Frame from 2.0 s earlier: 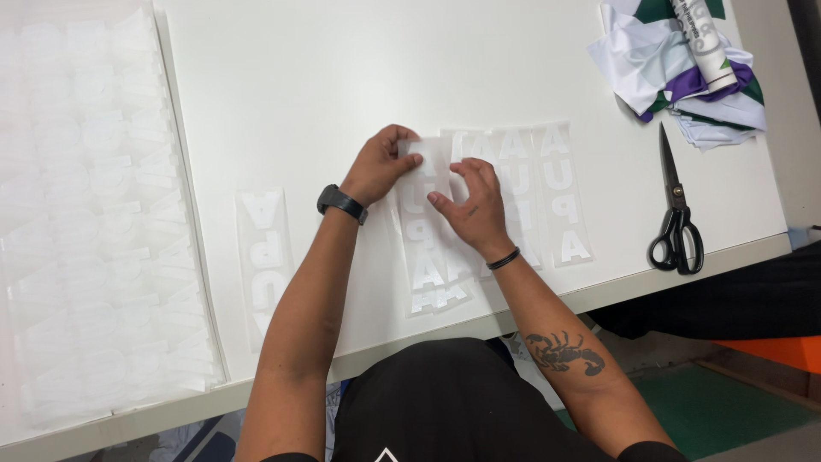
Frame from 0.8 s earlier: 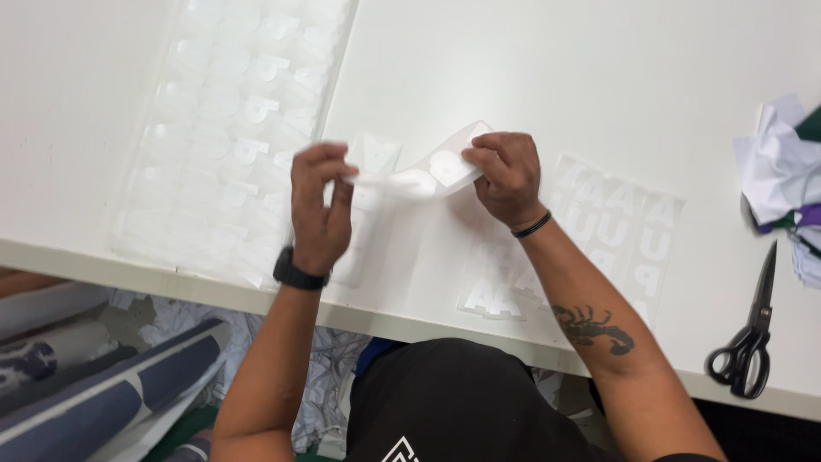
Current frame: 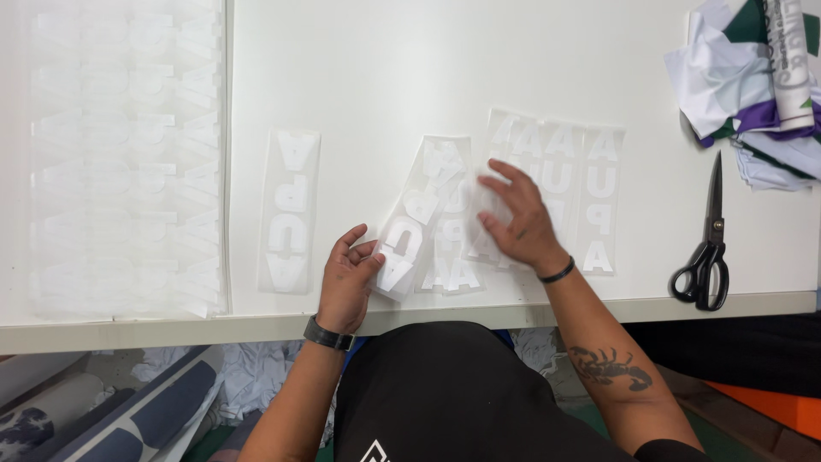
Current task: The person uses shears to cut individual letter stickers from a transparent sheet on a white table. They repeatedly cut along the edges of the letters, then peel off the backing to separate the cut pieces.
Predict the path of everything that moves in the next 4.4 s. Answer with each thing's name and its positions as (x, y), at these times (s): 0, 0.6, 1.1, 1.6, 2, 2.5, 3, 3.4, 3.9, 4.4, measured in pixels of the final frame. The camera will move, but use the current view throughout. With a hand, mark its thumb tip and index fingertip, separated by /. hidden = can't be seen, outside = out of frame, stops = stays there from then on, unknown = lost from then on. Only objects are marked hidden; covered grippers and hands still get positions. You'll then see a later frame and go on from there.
translucent AUPA letter strip: (417, 213) (401, 219) (386, 187) (385, 172) (360, 184) (328, 213) (321, 219) (322, 207) (297, 205) (295, 201)
left hand: (381, 255)/(365, 227) (372, 257)/(386, 235) (358, 220)/(354, 205) (344, 224)/(339, 215) (330, 239)/(323, 233) (311, 269)/(308, 260) (309, 269)/(296, 257) (311, 264)/(307, 261) (307, 260)/(282, 253) (334, 256)/(285, 232)
right hand: (479, 216)/(478, 181) (438, 225)/(401, 195) (420, 142)/(418, 143) (412, 120)/(409, 108) (390, 117)/(396, 109) (349, 148)/(343, 139) (337, 151)/(331, 144) (337, 136)/(338, 127) (302, 126)/(289, 109) (307, 143)/(279, 100)

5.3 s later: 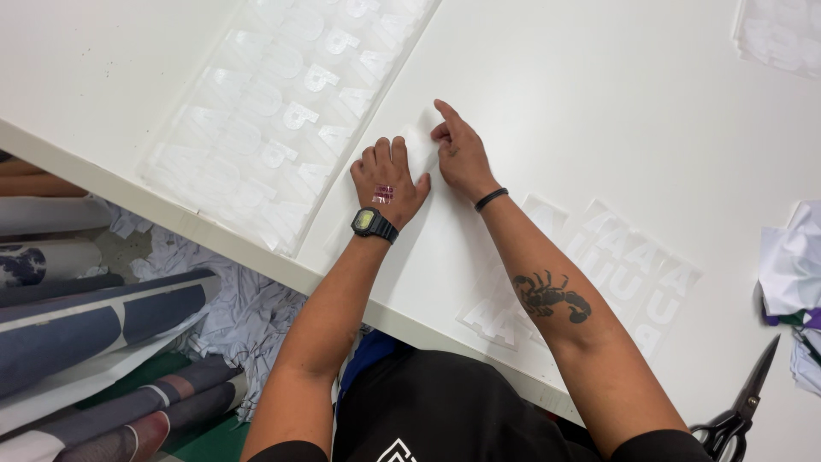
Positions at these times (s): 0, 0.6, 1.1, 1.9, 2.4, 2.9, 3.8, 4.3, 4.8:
translucent AUPA letter strip: (400, 173) (385, 200) stops
translucent AUPA letter strip: (513, 272) (517, 262) (541, 274) (509, 261) (492, 265) (486, 262) stops
left hand: (429, 174)/(401, 133) (499, 301)/(501, 276) (488, 269)/(513, 199) (526, 208)/(561, 225) (517, 200)/(552, 223) (519, 210)/(549, 225) (511, 207)/(549, 220) (517, 202)/(553, 221) (519, 199)/(557, 224)
right hand: (436, 127)/(423, 71) (539, 225)/(551, 193) (572, 256)/(581, 246) (546, 216)/(554, 178) (527, 217)/(531, 180) (536, 215)/(533, 183) (538, 204)/(522, 207) (533, 208)/(535, 212) (525, 217)/(534, 218)

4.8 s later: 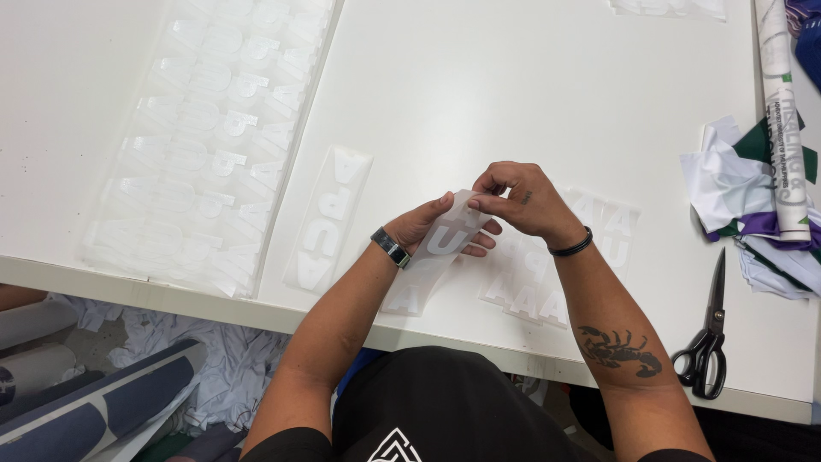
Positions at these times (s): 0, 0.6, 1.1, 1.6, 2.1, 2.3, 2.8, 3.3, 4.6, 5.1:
translucent AUPA letter strip: (439, 252) (439, 251) (447, 203) (458, 205) (433, 239) (399, 232) (333, 209) (331, 211) (326, 218) (326, 218)
bunch of translucent AUPA letter strips: (549, 261) (549, 261) (549, 261) (549, 261) (549, 261) (549, 261) (549, 261) (549, 261) (548, 247) (524, 256)
left hand: (455, 184)/(501, 200) (456, 183)/(502, 199) (431, 151)/(433, 151) (418, 234)/(435, 240) (379, 271)/(394, 269) (350, 278)/(365, 273) (311, 257)/(300, 248) (365, 263)/(309, 227) (490, 280)/(505, 242) (473, 335)/(479, 295)
right hand: (468, 201)/(477, 200) (472, 198)/(478, 200) (503, 159)/(506, 159) (432, 266)/(435, 254) (475, 189)/(459, 194) (440, 172)/(443, 179) (353, 150)/(367, 144) (347, 168)/(356, 134) (501, 275)/(517, 251) (490, 211)/(499, 177)

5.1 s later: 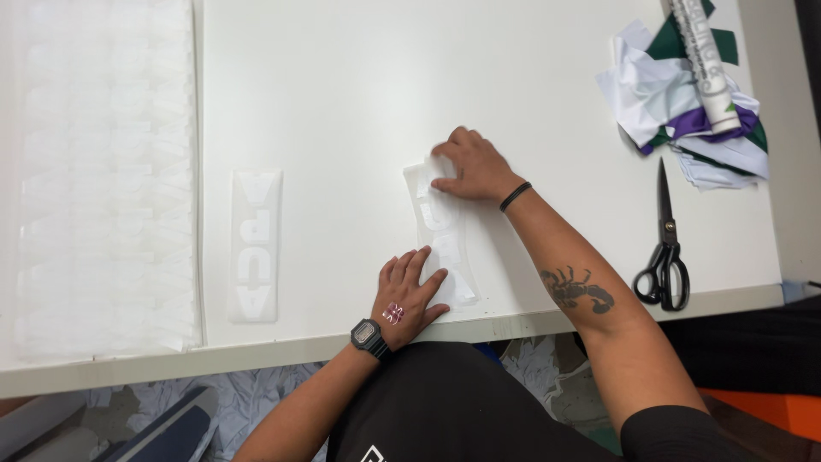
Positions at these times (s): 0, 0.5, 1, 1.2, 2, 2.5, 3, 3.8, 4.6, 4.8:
bunch of translucent AUPA letter strips: (439, 231) (422, 231) (440, 288) (435, 302) (427, 304) (437, 240) (438, 236) (438, 246) (451, 291) (427, 288)
left hand: (448, 309)/(444, 269) (397, 284)/(404, 250) (409, 316)/(408, 278) (400, 334)/(399, 297) (389, 297)/(383, 287) (385, 231)/(386, 222) (388, 234)/(386, 216) (390, 236)/(394, 230) (482, 324)/(458, 264) (454, 282)/(429, 250)
right hand: (425, 185)/(425, 149) (460, 197)/(477, 174) (469, 298)/(470, 261) (469, 315)/(475, 281) (477, 300)/(482, 273) (487, 244)/(489, 227) (474, 242)/(493, 212) (478, 241)/(486, 236) (478, 265)/(471, 268) (480, 258)/(480, 257)

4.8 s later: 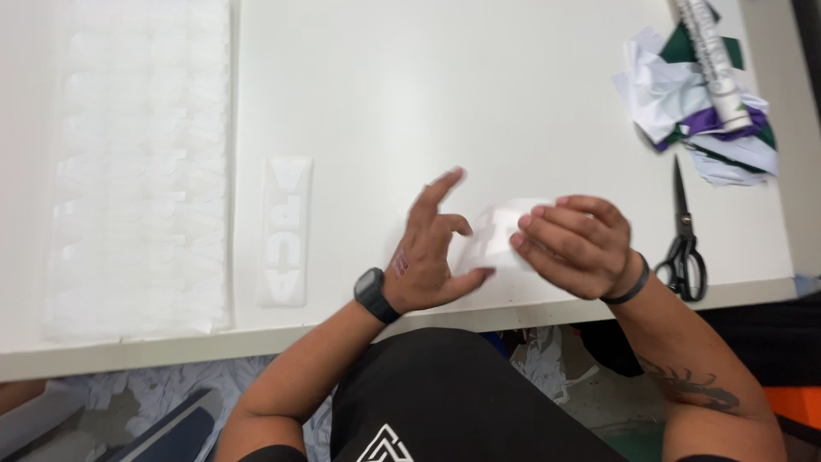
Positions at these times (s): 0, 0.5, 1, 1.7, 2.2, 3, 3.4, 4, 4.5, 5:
bunch of translucent AUPA letter strips: (500, 235) (408, 244) (421, 242) (318, 223) (290, 221) (285, 198) (286, 196) (286, 219) (287, 232) (287, 232)
left hand: (482, 268)/(460, 234) (434, 237)/(455, 222) (407, 282)/(423, 262) (324, 273)/(312, 258) (308, 275)/(282, 263) (345, 176)/(270, 138) (329, 167)/(266, 132) (332, 280)/(270, 257) (272, 245)/(229, 242) (225, 241)/(206, 250)
right hand: (513, 240)/(513, 238) (447, 278)/(451, 277) (458, 202)/(431, 206) (329, 169)/(340, 171) (292, 167)/(292, 146) (311, 137)/(296, 121) (306, 145)/(293, 129) (325, 171)/(305, 141) (335, 158)/(323, 125) (395, 182)/(388, 158)

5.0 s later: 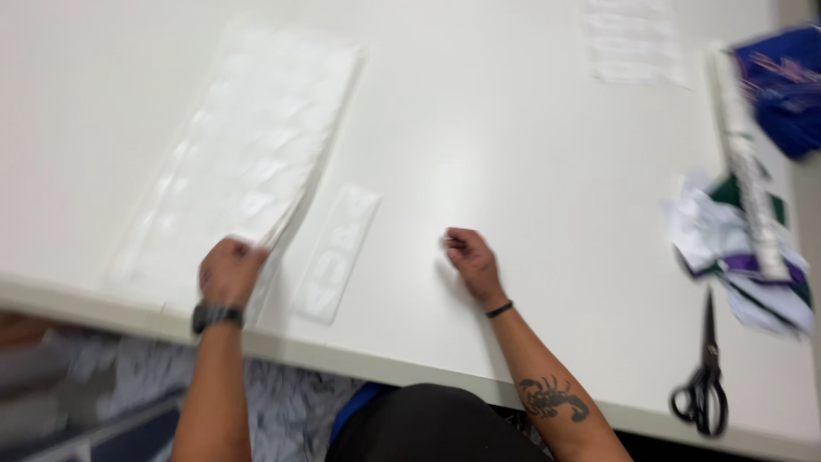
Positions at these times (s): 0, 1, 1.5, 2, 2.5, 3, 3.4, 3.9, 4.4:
large transparent letter sheet: (244, 167) (400, 106) (573, 248) (591, 268) (593, 263) (579, 259) (578, 260) (605, 277) (605, 272)
black shears: (707, 372) (707, 372) (707, 372) (707, 372) (793, 398) outside (601, 424) (531, 424) (521, 419)
left hand: (269, 249)/(249, 252) (491, 162)/(489, 170) (470, 347)/(484, 307) (451, 333)/(452, 291) (448, 328)/(440, 286) (448, 332)/(439, 288) (415, 318)/(418, 291) (482, 323)/(479, 283) (484, 314)/(484, 275)
right hand: (440, 240)/(439, 217) (515, 306)/(503, 291) (530, 357)/(538, 337) (662, 363)/(668, 358) (656, 404)/(676, 416) outside outside outside outside

